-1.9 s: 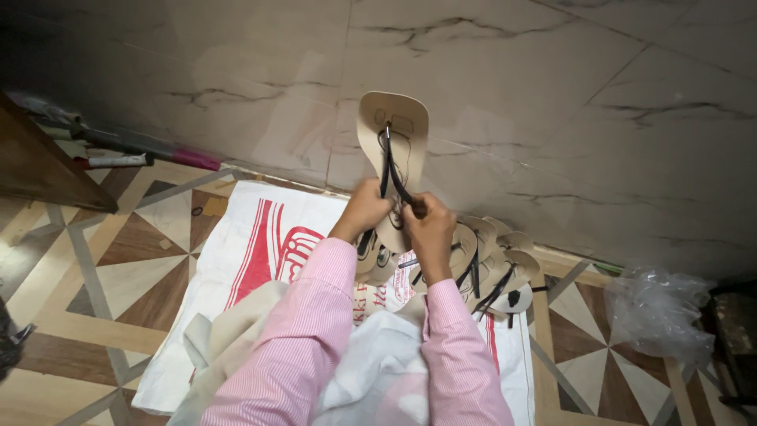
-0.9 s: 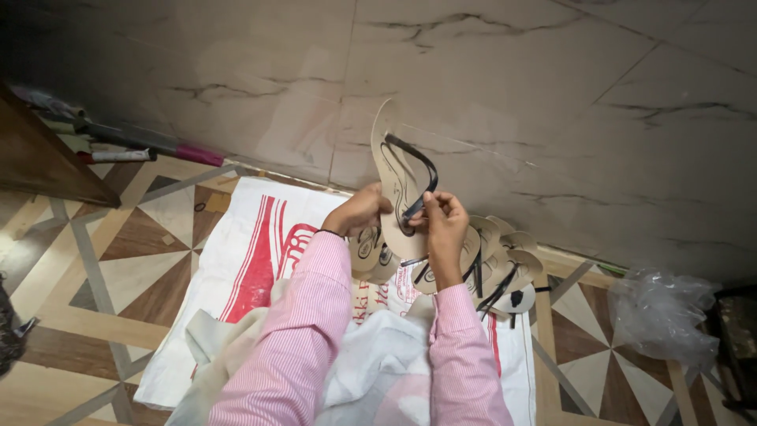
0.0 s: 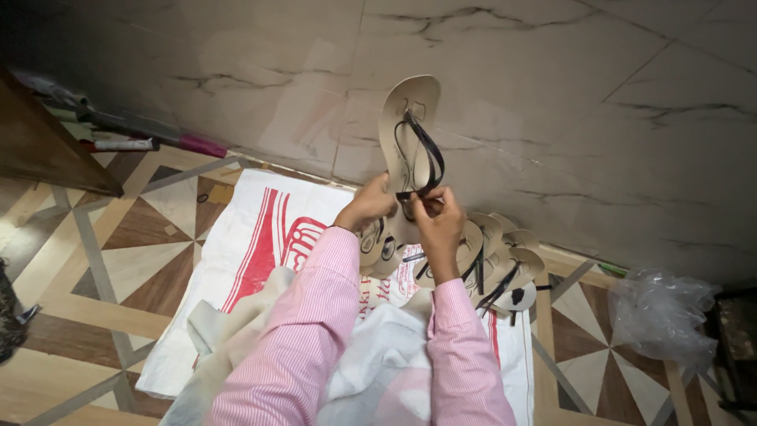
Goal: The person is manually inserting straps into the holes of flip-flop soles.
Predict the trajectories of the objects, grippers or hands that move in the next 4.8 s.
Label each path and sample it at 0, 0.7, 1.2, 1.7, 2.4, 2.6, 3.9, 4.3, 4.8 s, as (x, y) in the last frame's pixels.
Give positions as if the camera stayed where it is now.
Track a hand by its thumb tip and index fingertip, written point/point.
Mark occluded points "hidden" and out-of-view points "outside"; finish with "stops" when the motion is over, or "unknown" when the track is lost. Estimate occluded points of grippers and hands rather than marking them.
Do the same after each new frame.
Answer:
beige flip-flop with black strap: (410, 151) (427, 172) (356, 207) (336, 217) stops
beige flip-flop with black strap: (466, 251) (466, 251) (466, 251) (449, 232) (493, 186) (457, 166) (427, 213) (416, 178) (397, 156)
left hand: (394, 208)/(402, 188) (408, 206)/(421, 181) (405, 208)/(393, 190) (417, 212)/(405, 191) (431, 192)/(419, 224) (457, 197)/(462, 222) (422, 241)/(433, 235) (422, 184)/(428, 183) (411, 194)/(372, 134)
right hand: (417, 196)/(427, 199) (414, 209)/(423, 208) (436, 277)/(432, 278) (429, 283)/(431, 276) (503, 241)/(518, 245) (477, 250)/(495, 255) (471, 195)/(470, 180) (424, 212)/(427, 185) (430, 214)/(434, 207)

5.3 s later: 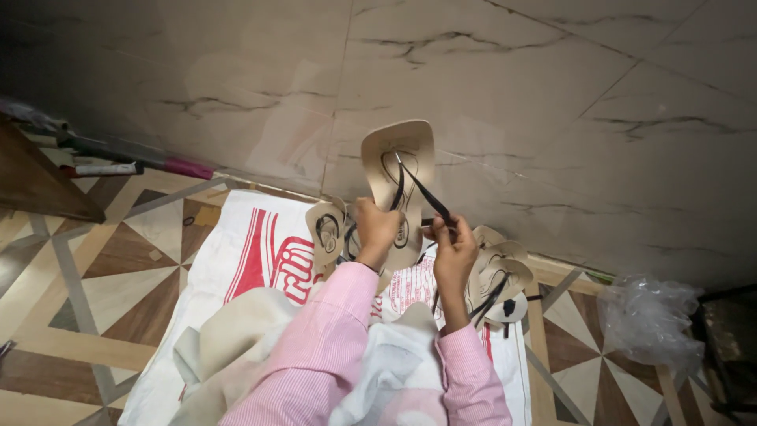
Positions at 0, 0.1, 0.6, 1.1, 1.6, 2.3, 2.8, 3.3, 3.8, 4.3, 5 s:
beige flip-flop with black strap: (399, 195) (403, 198) (415, 198) (422, 191) (402, 193) (401, 200) (406, 203) (422, 212) (390, 188) (395, 184) (417, 207)
left hand: (398, 213)/(376, 202) (400, 214)/(383, 207) (406, 220)/(404, 212) (409, 221)/(407, 216) (406, 221)/(407, 222) (403, 234)/(403, 230) (403, 230)/(400, 224) (410, 230)/(404, 224) (411, 204)/(412, 217) (413, 194)/(413, 226) (406, 242)/(416, 233)
right hand: (437, 219)/(436, 216) (437, 219)/(437, 216) (435, 224)/(442, 218) (429, 223)/(434, 218) (426, 227)/(429, 220) (424, 228)/(427, 222) (424, 228)/(430, 224) (429, 226)/(435, 223) (405, 236)/(409, 234) (411, 227)/(411, 229) (435, 220)/(444, 231)

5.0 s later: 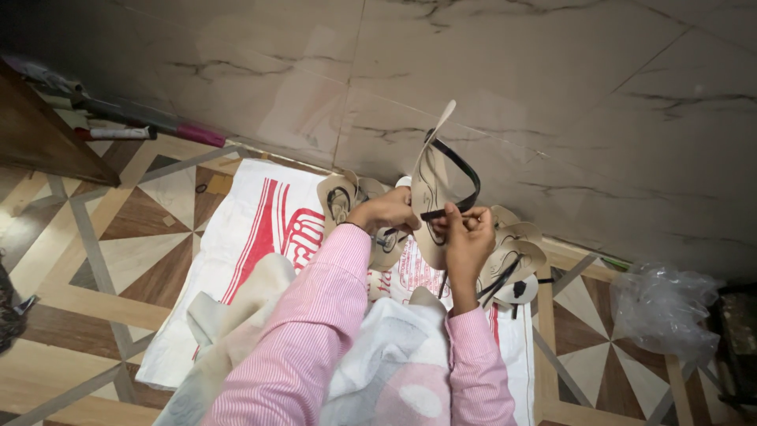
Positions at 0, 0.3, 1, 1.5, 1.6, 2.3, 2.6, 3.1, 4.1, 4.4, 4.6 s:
beige flip-flop with black strap: (432, 189) (428, 178) (440, 173) (372, 201) (370, 205) (363, 209) stops
beige flip-flop with black strap: (403, 185) (403, 185) (403, 185) (403, 185) (403, 185) (428, 139) (429, 48) (355, 171) (324, 170) (335, 176) (341, 176)
left hand: (419, 225)/(430, 216) (415, 222)/(424, 206) (424, 213)/(417, 199) (393, 198)/(381, 184) (398, 204)/(386, 194) (418, 221)/(406, 203) (431, 227)/(411, 174) (386, 174)/(390, 177) (398, 188)/(394, 178) (396, 199)/(391, 196) (403, 204)/(399, 211)
right hand: (451, 204)/(460, 215) (437, 206)/(447, 219) (424, 212)/(433, 211) (442, 231)/(439, 230) (442, 243)/(437, 242) (438, 219)/(442, 209) (452, 194)/(445, 188) (430, 187)/(440, 170) (420, 205)/(420, 204) (429, 207)/(431, 196) (431, 206)/(435, 194)

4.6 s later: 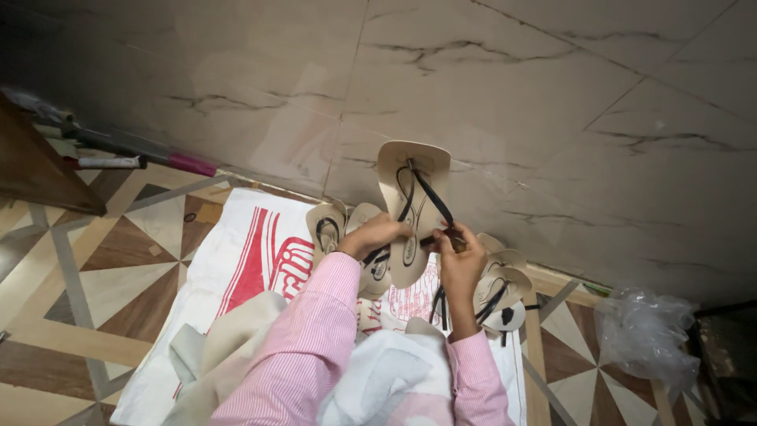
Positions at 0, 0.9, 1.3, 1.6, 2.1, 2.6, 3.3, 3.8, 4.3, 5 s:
beige flip-flop with black strap: (413, 213) (412, 208) (404, 196) (418, 211) (425, 200) (449, 215) (375, 227) (368, 223) (367, 222) (354, 228)
beige flip-flop with black strap: hidden hidden hidden hidden hidden hidden (459, 281) (452, 290) (443, 278) (417, 236)
left hand: (408, 231)/(404, 237) (418, 229)/(415, 232) (419, 212)/(419, 232) (414, 220)/(419, 237) (415, 242)/(424, 234) (416, 242)/(429, 216) (378, 224)/(356, 207) (397, 237)/(381, 218) (400, 242)/(386, 226) (377, 187)/(370, 202)
right hand: (437, 232)/(441, 221) (423, 233)/(434, 228) (402, 241)/(403, 243) (436, 229)/(436, 232) (425, 229)/(429, 236) (418, 242)/(420, 236) (414, 253)/(417, 250) (457, 332)/(455, 331) (442, 311)/(442, 306) (445, 262)/(449, 249)

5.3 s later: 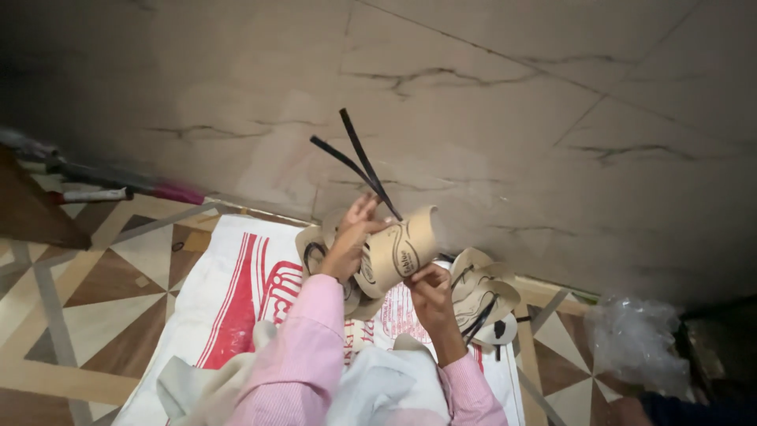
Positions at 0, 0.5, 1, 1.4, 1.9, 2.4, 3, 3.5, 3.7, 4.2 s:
beige flip-flop with black strap: (394, 254) (426, 222) (437, 207) (424, 219) (409, 220) (402, 227) (389, 220) (413, 218) (417, 228) (419, 225)
left hand: (385, 220)/(365, 200) (401, 222)/(417, 208) (430, 231)/(396, 186) (417, 225)/(416, 216) (396, 250)/(397, 237) (397, 248)/(400, 241) (390, 246)/(390, 241) (395, 254)/(396, 249) (397, 259)/(397, 254) (405, 264)/(407, 253)
right hand: (411, 281)/(415, 276) (456, 273)/(454, 259) (427, 260)/(447, 241) (435, 258)/(446, 255) (421, 271)/(421, 270) (411, 271)/(421, 272) (432, 262)/(441, 252) (423, 264)/(423, 263) (430, 260)/(430, 258) (427, 257)/(431, 262)

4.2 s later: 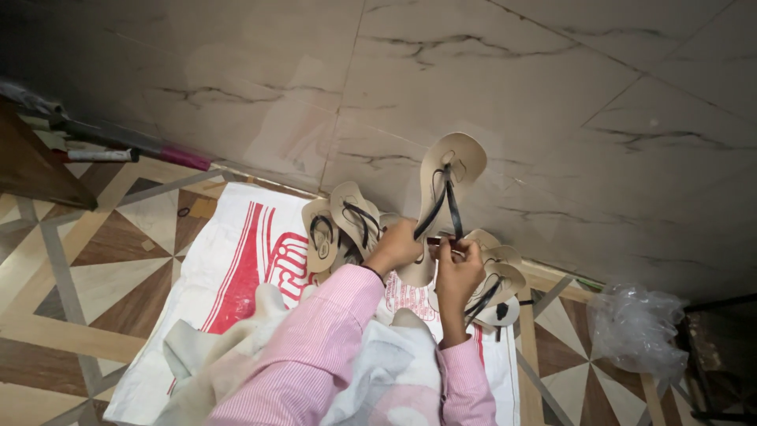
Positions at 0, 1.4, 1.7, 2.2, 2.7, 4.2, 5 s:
beige flip-flop with black strap: (439, 205) (429, 189) (435, 207) (420, 210) (435, 223) (361, 218) (363, 196)
beige flip-flop with black strap: hidden hidden hidden hidden hidden (474, 285) (464, 262)
left hand: (420, 245)/(422, 234) (433, 239)/(433, 229) (426, 271)/(437, 262) (418, 246)/(420, 253) (420, 262)/(429, 256) (383, 222)/(361, 197) (404, 239)/(393, 225)
right hand: (445, 239)/(448, 243) (437, 242)/(437, 242) (424, 257)/(424, 255) (431, 265)/(432, 256) (448, 243)/(454, 253) (408, 257)/(409, 250) (462, 270)/(465, 268)

